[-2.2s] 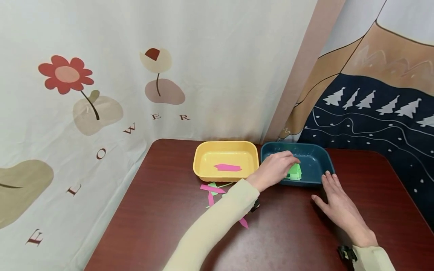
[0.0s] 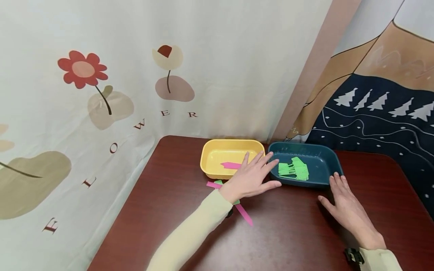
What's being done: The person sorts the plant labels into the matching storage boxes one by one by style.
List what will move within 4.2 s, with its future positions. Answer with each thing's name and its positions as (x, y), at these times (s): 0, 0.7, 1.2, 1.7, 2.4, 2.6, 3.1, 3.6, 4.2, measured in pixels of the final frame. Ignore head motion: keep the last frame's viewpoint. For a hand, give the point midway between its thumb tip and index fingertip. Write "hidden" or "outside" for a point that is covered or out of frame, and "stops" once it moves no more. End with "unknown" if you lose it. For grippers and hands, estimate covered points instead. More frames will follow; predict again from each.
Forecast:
pink pointed plant label: (218, 201) (218, 201) (218, 201) (218, 201) (218, 201) (218, 212) (217, 198) (217, 215) hidden
green T-shaped plant label: (237, 202) (237, 202) (237, 202) (237, 202) (237, 202) (237, 202) (233, 198) (229, 196) (228, 196)
left hand: (274, 173) (223, 172) (208, 175) (197, 178) (214, 208) (217, 215) (214, 216) (211, 215) (211, 213)

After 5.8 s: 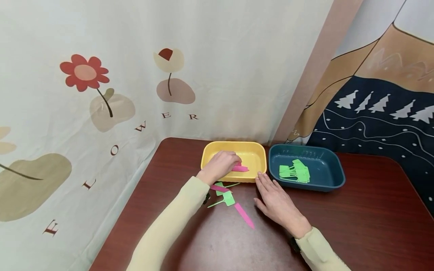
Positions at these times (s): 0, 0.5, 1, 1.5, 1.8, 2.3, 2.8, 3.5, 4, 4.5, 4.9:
left hand: (234, 163) (234, 165) (237, 163) (236, 166) (234, 173) (232, 190) (236, 210) (243, 218) (243, 219) (242, 218) (241, 217)

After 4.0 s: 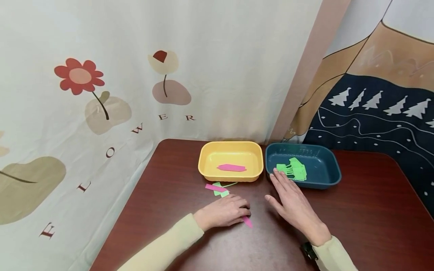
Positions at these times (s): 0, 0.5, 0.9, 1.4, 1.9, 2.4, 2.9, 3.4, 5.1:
pink pointed plant label: (246, 220) (246, 219) (246, 219) (247, 220) (243, 217) (234, 203) (227, 179) (232, 167) (235, 169)
left hand: (241, 219) (240, 217) (239, 216) (238, 220) (235, 218) (226, 203) (221, 181) (224, 167) (224, 168)

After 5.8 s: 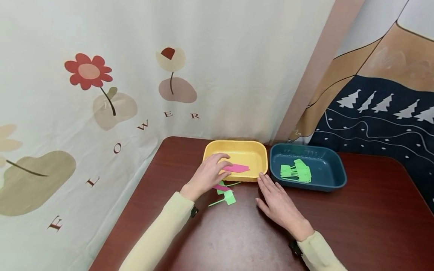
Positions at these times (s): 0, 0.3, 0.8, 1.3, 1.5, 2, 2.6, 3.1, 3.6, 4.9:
pink pointed plant label: (221, 187) (221, 187) (225, 189) (226, 189) (231, 193) (244, 206) (240, 204) (239, 206) (238, 206) (237, 186)
green T-shaped plant label: (222, 185) (222, 185) (222, 185) (222, 185) (225, 188) (237, 199) stops
green T-shaped plant label: (229, 197) (229, 197) (229, 197) (230, 198) (232, 201) (240, 213) (237, 216) stops
left hand: (225, 171) (221, 189) (219, 199) (219, 201) (222, 206) (234, 217) (228, 204) (226, 204) (226, 204) (223, 187)

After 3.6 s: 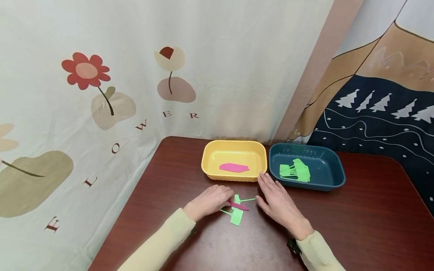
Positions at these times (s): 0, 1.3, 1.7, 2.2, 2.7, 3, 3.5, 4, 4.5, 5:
pink pointed plant label: (237, 205) (237, 186) (238, 176) (236, 168) (236, 168) (236, 168) (236, 169) hidden hidden hidden
left hand: (225, 204) (223, 187) (223, 177) (224, 167) (224, 166) (225, 165) (227, 164) (222, 172) (218, 185) (217, 193)

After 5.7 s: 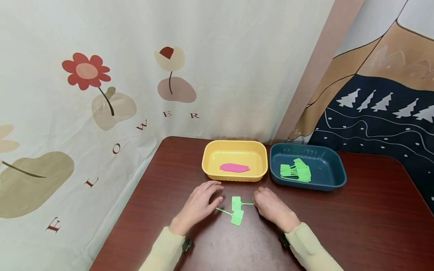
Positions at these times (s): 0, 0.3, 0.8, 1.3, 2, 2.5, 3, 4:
green T-shaped plant label: (237, 203) (237, 203) (239, 199) (249, 199) (249, 199) (261, 200) (287, 198) (301, 165)
left hand: (217, 194) (217, 194) (214, 195) (215, 194) (217, 195) (233, 187) (259, 186) (268, 186)
right hand: (252, 203) (249, 204) (253, 205) (259, 203) (245, 200) (258, 197) (284, 195) (299, 162)

